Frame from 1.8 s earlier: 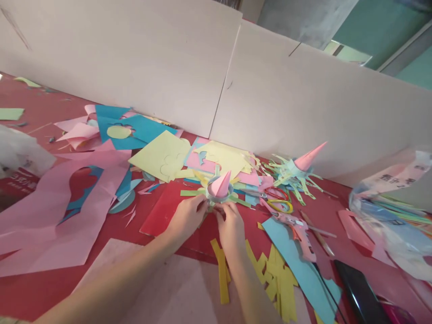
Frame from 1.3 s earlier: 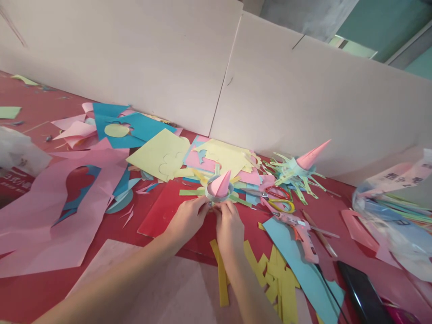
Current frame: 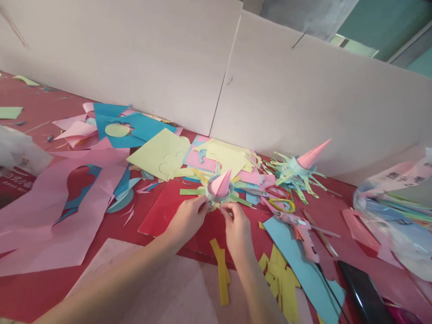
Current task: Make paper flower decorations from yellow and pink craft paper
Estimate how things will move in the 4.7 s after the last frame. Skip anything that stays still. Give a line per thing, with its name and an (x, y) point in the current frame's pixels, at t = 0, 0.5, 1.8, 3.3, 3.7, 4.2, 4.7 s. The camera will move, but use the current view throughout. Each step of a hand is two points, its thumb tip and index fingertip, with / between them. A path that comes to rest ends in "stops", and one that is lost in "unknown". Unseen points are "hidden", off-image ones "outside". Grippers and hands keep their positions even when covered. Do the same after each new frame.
left hand: (206, 205)/(208, 213) (201, 189)/(202, 199) (243, 282)/(239, 295) (222, 211)/(223, 216) (224, 213)/(221, 222) (219, 210)/(218, 217) (217, 209)/(215, 216)

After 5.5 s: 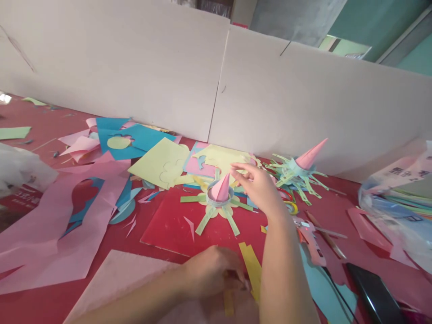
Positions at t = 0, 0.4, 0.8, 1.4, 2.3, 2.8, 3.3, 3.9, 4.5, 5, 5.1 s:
paper flower with pink cone and yellow petals: (219, 193) (220, 194) (223, 191) (231, 184) (234, 185) (235, 185) (245, 178) (240, 179) (220, 185) (230, 182) (234, 182)
left hand: (247, 291)/(253, 295) (241, 275)/(246, 279) (243, 284)/(244, 288) (241, 284)/(250, 288) (232, 267)/(252, 273) (221, 265)/(244, 273) (220, 228)/(227, 229) (223, 218)/(225, 221) (211, 206)/(214, 203) (211, 206)/(212, 210) (212, 207)/(212, 210)
right hand: (232, 171)/(230, 167) (227, 177)/(222, 179) (233, 172)/(228, 174) (249, 163)/(244, 166) (248, 164)/(246, 165) (249, 163)/(247, 165) (259, 156)/(258, 161) (259, 156)/(255, 159) (226, 163)/(226, 166) (243, 159)/(243, 162) (251, 159)/(249, 161)

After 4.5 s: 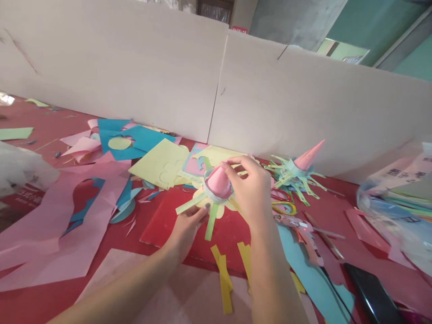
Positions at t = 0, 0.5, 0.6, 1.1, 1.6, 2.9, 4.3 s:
paper flower with pink cone and yellow petals: (218, 184) (227, 181) (232, 181) (249, 180) (247, 178) (222, 187) (232, 185)
left hand: (209, 205)/(213, 202) (210, 206)/(211, 210) (210, 206)/(211, 210) (209, 206)/(209, 214) (222, 222)/(223, 228) (210, 204)/(208, 215) (210, 207)/(208, 212)
right hand: (224, 163)/(224, 166) (241, 159)/(241, 162) (248, 159)/(246, 161) (270, 155)/(270, 160) (278, 153)/(272, 160) (236, 162)/(233, 167) (248, 160)/(246, 164)

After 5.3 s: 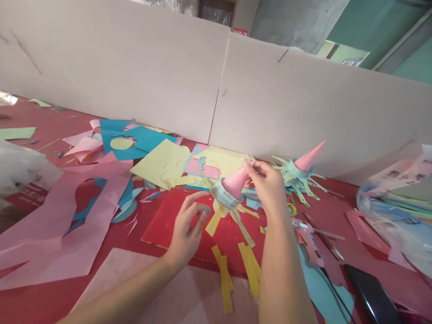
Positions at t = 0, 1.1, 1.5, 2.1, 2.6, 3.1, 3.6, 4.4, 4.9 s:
paper flower with pink cone and yellow petals: (230, 190) (228, 183) (226, 186) (241, 185) (236, 188) (244, 180) (233, 185) (234, 189) (248, 175)
left hand: (206, 210)/(210, 218) (215, 209)/(210, 214) (209, 201)/(209, 218) (205, 203)/(208, 213) (216, 228)/(224, 235) (207, 209)/(209, 223) (209, 204)/(210, 204) (209, 218)/(218, 224) (203, 204)/(203, 218)
right hand: (247, 163)/(245, 169) (242, 159)/(245, 166) (236, 161)/(240, 170) (257, 160)/(259, 167) (248, 163)/(251, 169) (263, 157)/(267, 166) (249, 159)/(253, 167) (247, 163)/(250, 169) (277, 154)/(276, 163)

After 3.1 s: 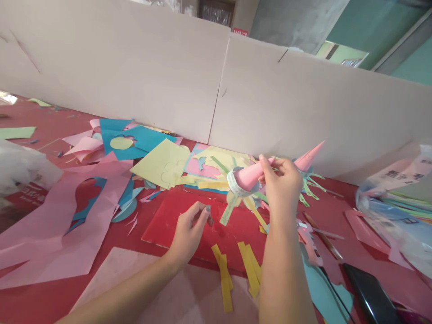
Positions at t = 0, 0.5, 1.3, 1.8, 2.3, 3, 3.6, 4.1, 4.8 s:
paper flower with pink cone and yellow petals: (244, 180) (233, 184) (234, 188) (248, 175) (230, 180) (239, 181) (241, 182) (247, 180) (224, 185)
left hand: (207, 209)/(209, 222) (209, 204)/(209, 203) (209, 217)/(217, 223) (202, 204)/(203, 217) (219, 215)/(221, 209) (209, 206)/(205, 221) (206, 208)/(206, 223) (203, 205)/(204, 218) (218, 212)/(218, 209)
right hand: (263, 157)/(266, 166) (249, 159)/(252, 167) (246, 162)/(249, 169) (276, 154)/(275, 162) (248, 156)/(253, 167) (258, 157)/(263, 168) (261, 158)/(266, 168) (266, 157)/(272, 169) (238, 159)/(246, 169)

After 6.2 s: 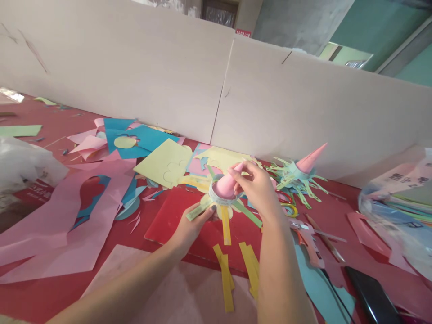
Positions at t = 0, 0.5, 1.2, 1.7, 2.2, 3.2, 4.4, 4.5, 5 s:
paper flower with pink cone and yellow petals: (224, 189) (226, 188) (235, 187) (244, 185) (239, 185) (239, 186) (229, 187) (227, 188) (237, 186)
left hand: (216, 206)/(216, 214) (216, 206)/(217, 203) (217, 207)/(216, 211) (215, 213)/(216, 217) (213, 215)/(218, 218) (222, 222)/(221, 234) (221, 210)/(226, 214) (221, 210)/(224, 219) (219, 212)/(212, 226)
right hand: (232, 169)/(233, 174) (237, 168)/(239, 174) (246, 166)/(246, 171) (258, 163)/(258, 170) (251, 164)/(250, 169) (250, 165)/(250, 170) (234, 164)/(244, 172) (231, 165)/(242, 172) (248, 163)/(255, 172)

